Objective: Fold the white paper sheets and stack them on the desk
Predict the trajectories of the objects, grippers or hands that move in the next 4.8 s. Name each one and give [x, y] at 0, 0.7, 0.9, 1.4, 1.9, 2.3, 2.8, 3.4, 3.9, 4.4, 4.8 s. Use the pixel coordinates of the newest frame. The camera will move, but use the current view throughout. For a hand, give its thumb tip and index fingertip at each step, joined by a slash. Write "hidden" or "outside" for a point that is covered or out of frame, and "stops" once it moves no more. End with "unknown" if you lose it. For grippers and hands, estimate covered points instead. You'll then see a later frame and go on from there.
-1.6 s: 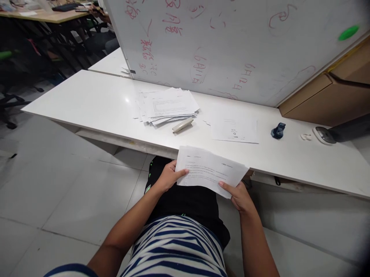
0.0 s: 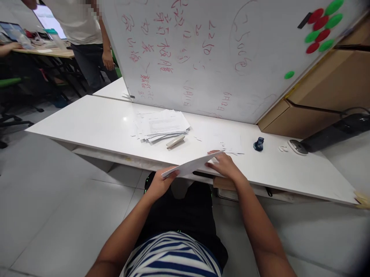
white paper sheets with lines of text: [193, 165] [201, 163] [224, 152] [205, 159] [203, 152] [203, 153] [219, 165] [201, 162] [196, 162] stops
left hand: [178, 171]/[179, 173] [188, 162]/[189, 160] [186, 149]/[186, 143] [193, 153]/[195, 150] [183, 150]/[184, 152] [185, 154]/[186, 155] [178, 144]/[178, 139] [187, 136]/[187, 134] [190, 137]/[188, 131] stops
right hand: [206, 162]/[206, 154] [220, 172]/[217, 164] [237, 165]/[238, 159] [217, 163]/[215, 159] [213, 161]/[214, 157] [211, 163]/[213, 158] [231, 175]/[232, 170] [214, 172]/[213, 168] [209, 170]/[209, 167] stops

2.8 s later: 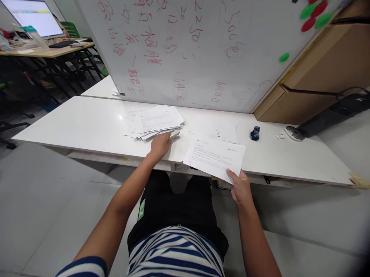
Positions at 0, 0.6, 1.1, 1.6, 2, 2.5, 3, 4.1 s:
white paper sheets with lines of text: [215, 158] [197, 156] [192, 157] [193, 156] stops
beige stapler: [171, 136] [174, 139] [175, 141] [175, 142] stops
left hand: [173, 140]/[172, 135] [180, 131]/[181, 129] [185, 132]/[183, 126] [184, 132]/[182, 126] [185, 132]/[182, 127] [185, 133]/[183, 127] [188, 135]/[187, 127] [186, 136]/[181, 128]
right hand: [227, 168]/[229, 162] [210, 166]/[210, 161] [205, 164]/[205, 161] stops

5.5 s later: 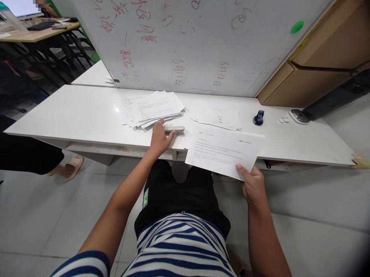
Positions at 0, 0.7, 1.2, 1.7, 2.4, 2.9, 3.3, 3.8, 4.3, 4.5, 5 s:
white paper sheets with lines of text: [224, 151] [220, 152] [169, 96] [159, 106] stops
beige stapler: [175, 129] [175, 130] [176, 131] [174, 131] [172, 128] [167, 127] stops
left hand: [175, 130]/[167, 117] [174, 134]/[171, 122] [174, 134]/[173, 126] [173, 134]/[172, 126] [172, 133]/[171, 127] [185, 134]/[182, 124] [206, 122]/[203, 114] [201, 122]/[201, 121] [200, 118]/[201, 115] [199, 113]/[198, 112] [201, 116]/[201, 112]
right hand: [237, 164]/[238, 157] [234, 164]/[235, 157] [181, 104]/[183, 103] [192, 111]/[195, 104] [211, 123]/[213, 119] [209, 124]/[213, 118] [213, 120]/[213, 119] [216, 118]/[216, 119] [219, 116]/[220, 125] [220, 115]/[220, 125] [217, 116]/[217, 123]

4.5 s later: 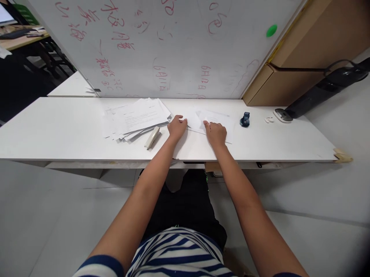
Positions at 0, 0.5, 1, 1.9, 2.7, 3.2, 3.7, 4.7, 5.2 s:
white paper sheets with a small round logo: [212, 125] [212, 124] [212, 122] [208, 123] [208, 123] [193, 138] [181, 169] [182, 167] [181, 173]
left hand: [185, 120]/[184, 119] [187, 123]/[187, 118] [190, 124]/[191, 117] [192, 125]/[195, 118] [190, 126]/[192, 114] [187, 146]/[194, 144] [168, 177]/[171, 174] [169, 175]/[172, 171] [170, 176]/[162, 165]
right hand: [205, 121]/[208, 130] [203, 123]/[204, 128] [192, 133]/[197, 121] [197, 128]/[198, 131] [199, 125]/[200, 130] [193, 165]/[188, 156] [211, 168]/[207, 165] [179, 187]/[177, 186] [208, 171]/[203, 166]

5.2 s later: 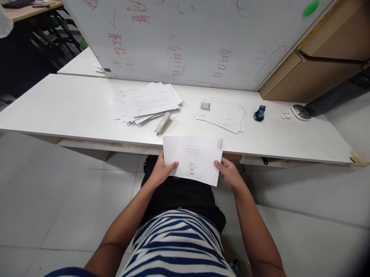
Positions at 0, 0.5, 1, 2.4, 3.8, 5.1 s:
beige stapler: [163, 123] [163, 123] [163, 123] [163, 123] [170, 130] [173, 131]
white paper sheets with a small round logo: [193, 158] [218, 120] [198, 125] [202, 140] [194, 142] [192, 142]
left hand: [178, 162]/[170, 151] [184, 137]/[180, 130] [184, 123]/[183, 118] [180, 136]/[182, 136] [171, 117]/[170, 113] [187, 120]/[186, 109]
right hand: [217, 161]/[211, 156] [226, 134]/[229, 132] [217, 127]/[217, 124] [219, 147]/[216, 143] [207, 145]/[206, 144] [205, 145]/[204, 145]

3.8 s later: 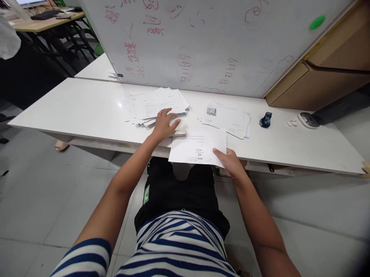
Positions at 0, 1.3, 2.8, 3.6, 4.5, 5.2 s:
beige stapler: [177, 133] [180, 134] [176, 134] [178, 134] [172, 127] [172, 127]
white paper sheets with a small round logo: [199, 145] [198, 146] [217, 142] [161, 104] stops
left hand: [179, 120]/[177, 117] [194, 124]/[193, 113] [176, 137]/[176, 131] [176, 138]/[176, 131] [215, 126]/[213, 116] [207, 124]/[207, 119]
right hand: [213, 149]/[212, 148] [211, 148]/[210, 149] [231, 149]/[232, 145] [200, 114]/[202, 103] [224, 125]/[222, 125] [225, 125]/[222, 126]

